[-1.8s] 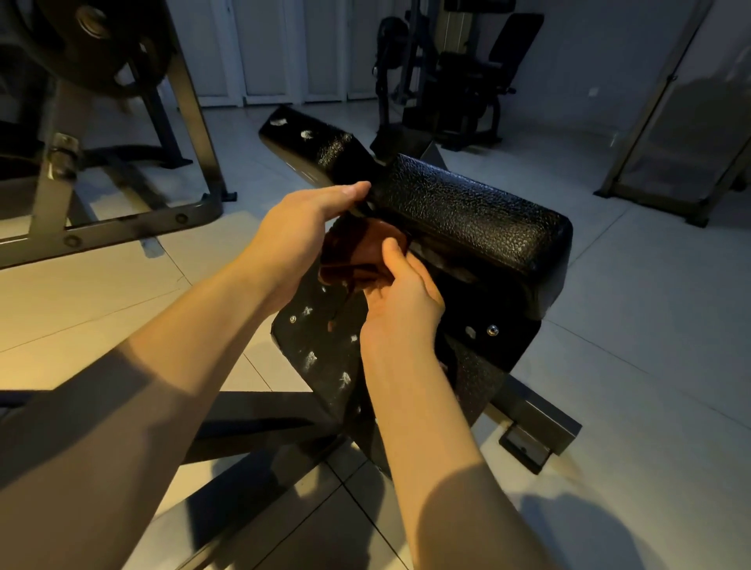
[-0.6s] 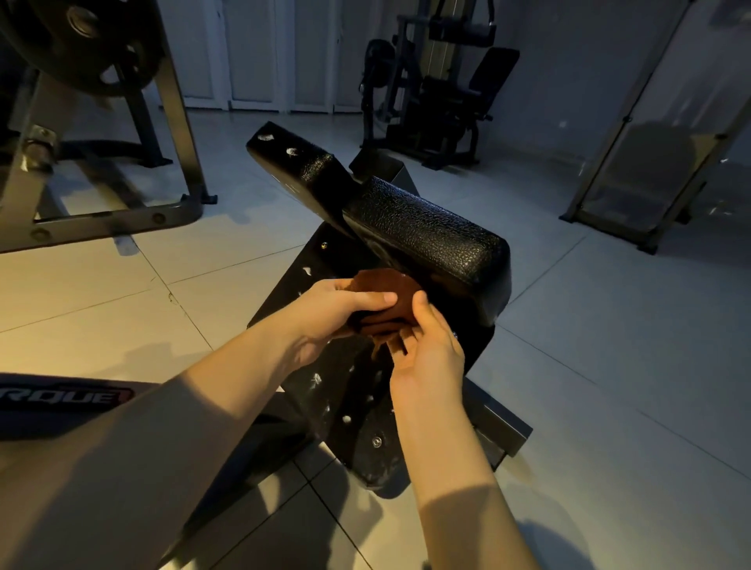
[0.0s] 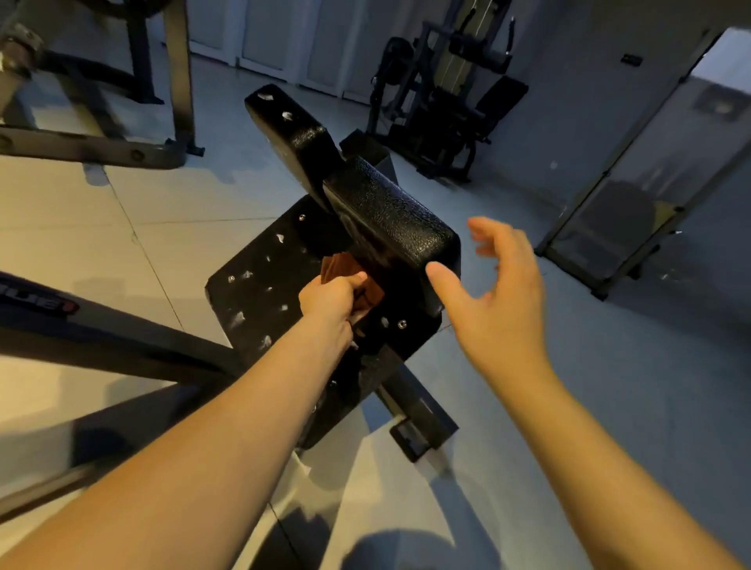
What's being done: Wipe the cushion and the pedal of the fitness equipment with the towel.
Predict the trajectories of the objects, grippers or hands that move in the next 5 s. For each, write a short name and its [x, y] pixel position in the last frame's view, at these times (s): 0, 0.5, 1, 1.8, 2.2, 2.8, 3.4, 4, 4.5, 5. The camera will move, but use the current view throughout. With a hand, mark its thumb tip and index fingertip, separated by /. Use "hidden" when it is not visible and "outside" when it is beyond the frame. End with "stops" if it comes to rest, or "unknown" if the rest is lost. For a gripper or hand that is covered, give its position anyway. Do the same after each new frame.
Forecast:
reddish-brown towel: [354, 282] [365, 270] [370, 284] [382, 290] [387, 311] [367, 305] [359, 277] [336, 253] [318, 233] [338, 242]
left hand: [367, 276]/[354, 270] [377, 268]/[368, 261] [387, 278]/[376, 262] [398, 289]/[389, 272] [403, 305]/[392, 293] [374, 299]/[364, 286] [358, 275]/[357, 257] [336, 254]/[337, 233] [309, 233]/[308, 213] [339, 228]/[331, 213]
right hand: [435, 263]/[460, 229] [422, 268]/[441, 223] [422, 267]/[442, 221] [422, 265]/[439, 219] [422, 267]/[438, 219] [422, 266]/[440, 217] [421, 265]/[439, 216] [417, 260]/[435, 221] stops

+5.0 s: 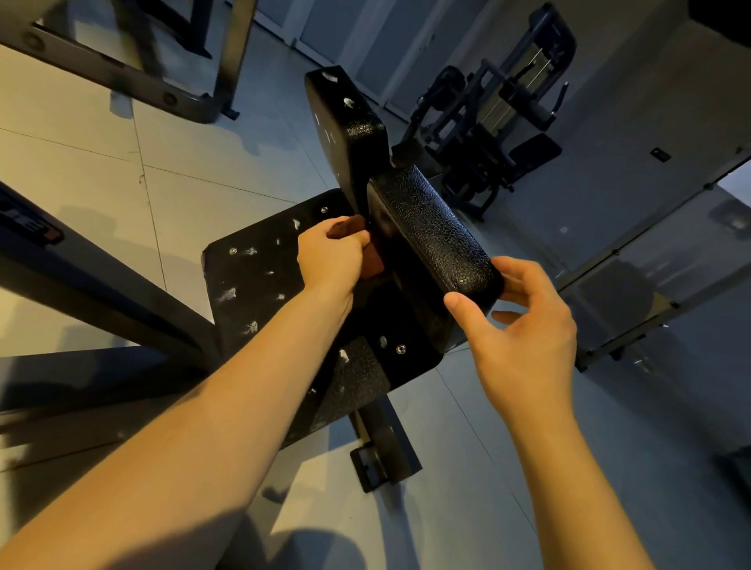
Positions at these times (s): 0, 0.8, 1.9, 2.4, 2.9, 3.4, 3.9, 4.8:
reddish-brown towel: [364, 247] [376, 260] [387, 254] [391, 258] [413, 302] [400, 282] [416, 300] [376, 265]
left hand: [370, 233]/[366, 215] [384, 243]/[374, 221] [393, 240]/[382, 225] [397, 241]/[387, 228] [414, 284]/[404, 269] [400, 269]/[391, 255] [414, 284]/[406, 271] [382, 263]/[379, 244]
right hand: [450, 295]/[486, 262] [450, 294]/[483, 261] [468, 294]/[487, 258] [466, 292]/[492, 256] [465, 291]/[490, 258] [467, 289]/[492, 257] [465, 287]/[489, 258] [461, 282]/[487, 258]

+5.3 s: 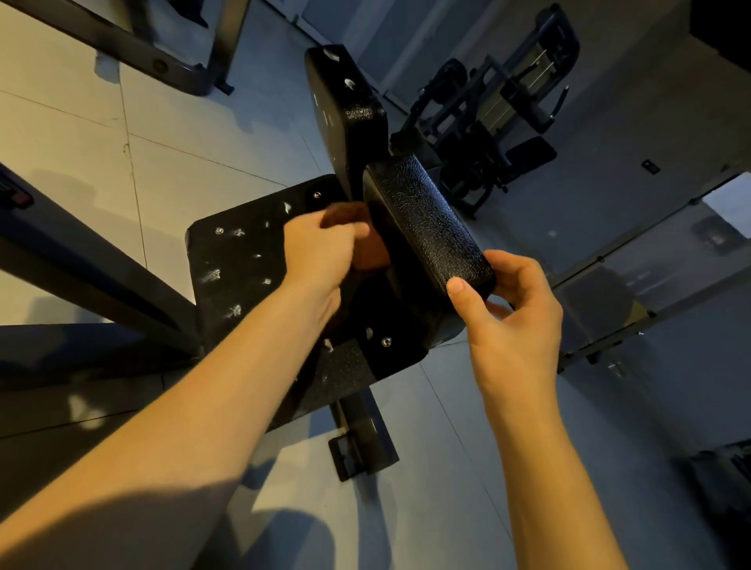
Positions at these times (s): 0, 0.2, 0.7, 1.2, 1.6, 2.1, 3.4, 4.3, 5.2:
reddish-brown towel: [364, 237] [377, 296] [364, 271] [364, 266] [350, 175] [358, 195] [407, 304] [371, 247] [374, 236]
left hand: [365, 232]/[362, 212] [378, 295]/[387, 285] [363, 270]/[370, 257] [363, 267]/[373, 246] [344, 169]/[345, 144] [350, 198]/[359, 182] [396, 274]/[407, 292] [368, 236]/[378, 216] [371, 224]/[378, 205]
right hand: [451, 277]/[482, 254] [451, 276]/[481, 254] [437, 284]/[474, 254] stops

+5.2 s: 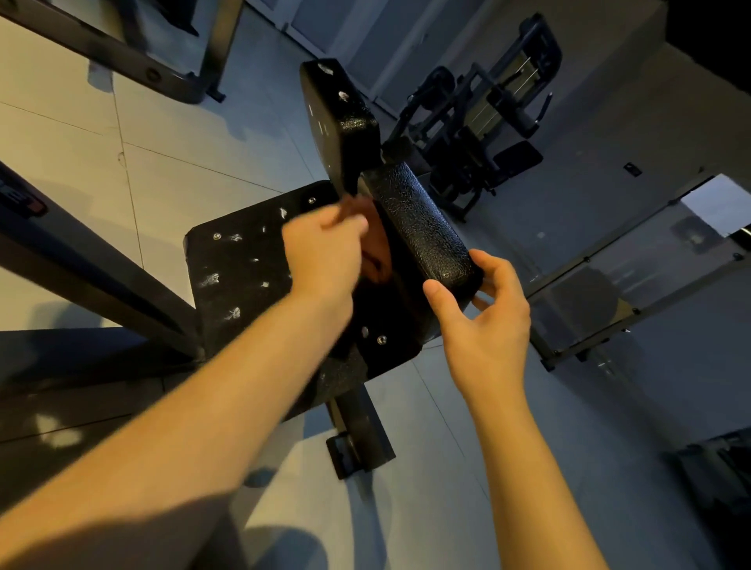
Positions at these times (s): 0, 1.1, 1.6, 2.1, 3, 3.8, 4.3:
reddish-brown towel: [370, 239] [354, 230] [362, 213] [365, 216] [393, 376] [368, 382] [373, 418]
left hand: [367, 227]/[374, 209] [349, 224]/[356, 213] [353, 208]/[363, 197] [358, 209]/[373, 206] [391, 360]/[393, 345] [373, 339]/[349, 365] [366, 362]/[350, 371]
right hand: [431, 281]/[463, 253] [430, 280]/[464, 251] [431, 278]/[466, 250] [430, 276]/[465, 251] [444, 286]/[470, 250] [407, 370]/[394, 367] [394, 359]/[381, 375]

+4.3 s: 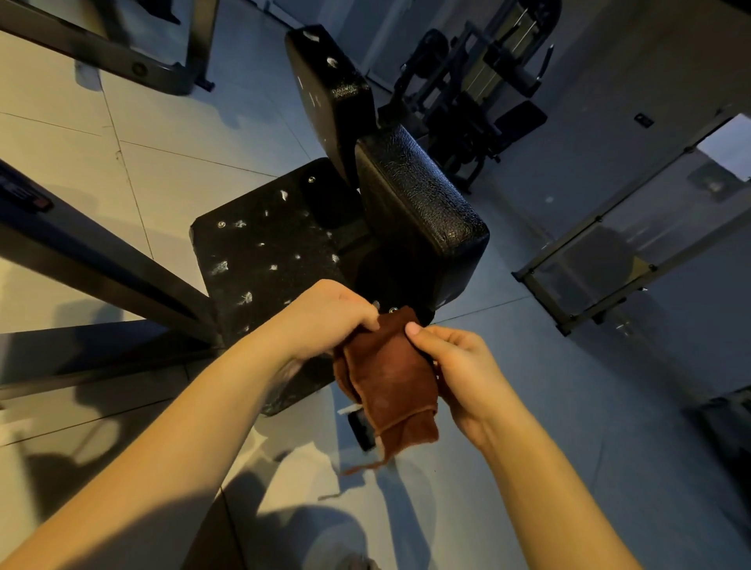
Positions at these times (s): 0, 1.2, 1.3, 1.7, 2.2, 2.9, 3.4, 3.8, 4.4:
reddish-brown towel: [390, 382] [360, 241] [378, 247] [351, 225] [345, 192] [400, 274] [416, 301] [406, 303] [420, 360]
left hand: [378, 328]/[363, 339] [354, 211]/[347, 220] [369, 221]/[369, 223] [349, 203]/[347, 206] [348, 174]/[344, 175] [398, 274]/[409, 277] [399, 288]/[417, 290] [397, 266]/[407, 268] [426, 343]/[436, 327]
right hand: [406, 324]/[394, 342] [487, 261]/[489, 245] [482, 242]/[490, 221] [475, 234]/[474, 223] [470, 238]/[475, 222] [481, 244]/[481, 224] [497, 248]/[481, 236] [463, 312]/[447, 286] [423, 340]/[418, 341]

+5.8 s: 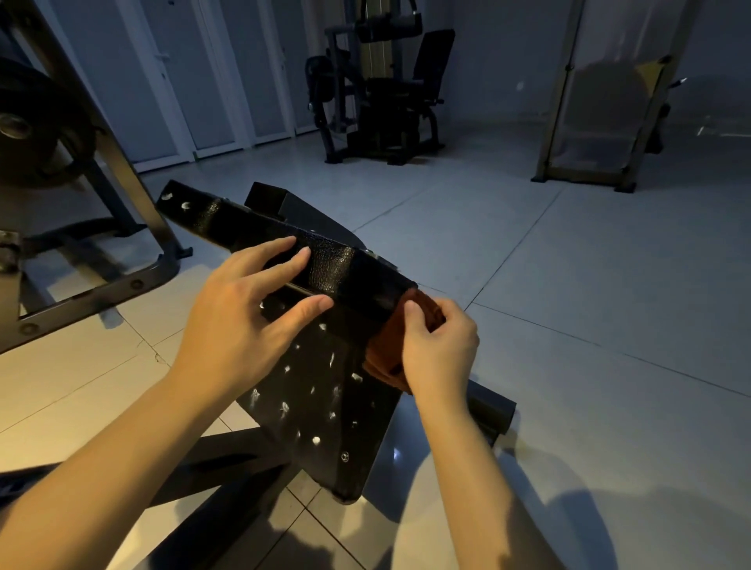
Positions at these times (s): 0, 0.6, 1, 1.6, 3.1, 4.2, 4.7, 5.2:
reddish-brown towel: [397, 336] [406, 316] [410, 320] [361, 309] [408, 317] [382, 318] [370, 311] [404, 320]
left hand: [326, 296]/[309, 246] [332, 292]/[310, 245] [333, 293]/[309, 244] [325, 295]/[308, 244] [342, 296]/[312, 244] stops
right hand: [413, 298]/[412, 305] [411, 284]/[411, 285] [419, 285]/[418, 288] [372, 276]/[377, 275] [422, 284]/[420, 287] [388, 292]/[397, 288] [384, 285]/[387, 282] [414, 290]/[416, 290]

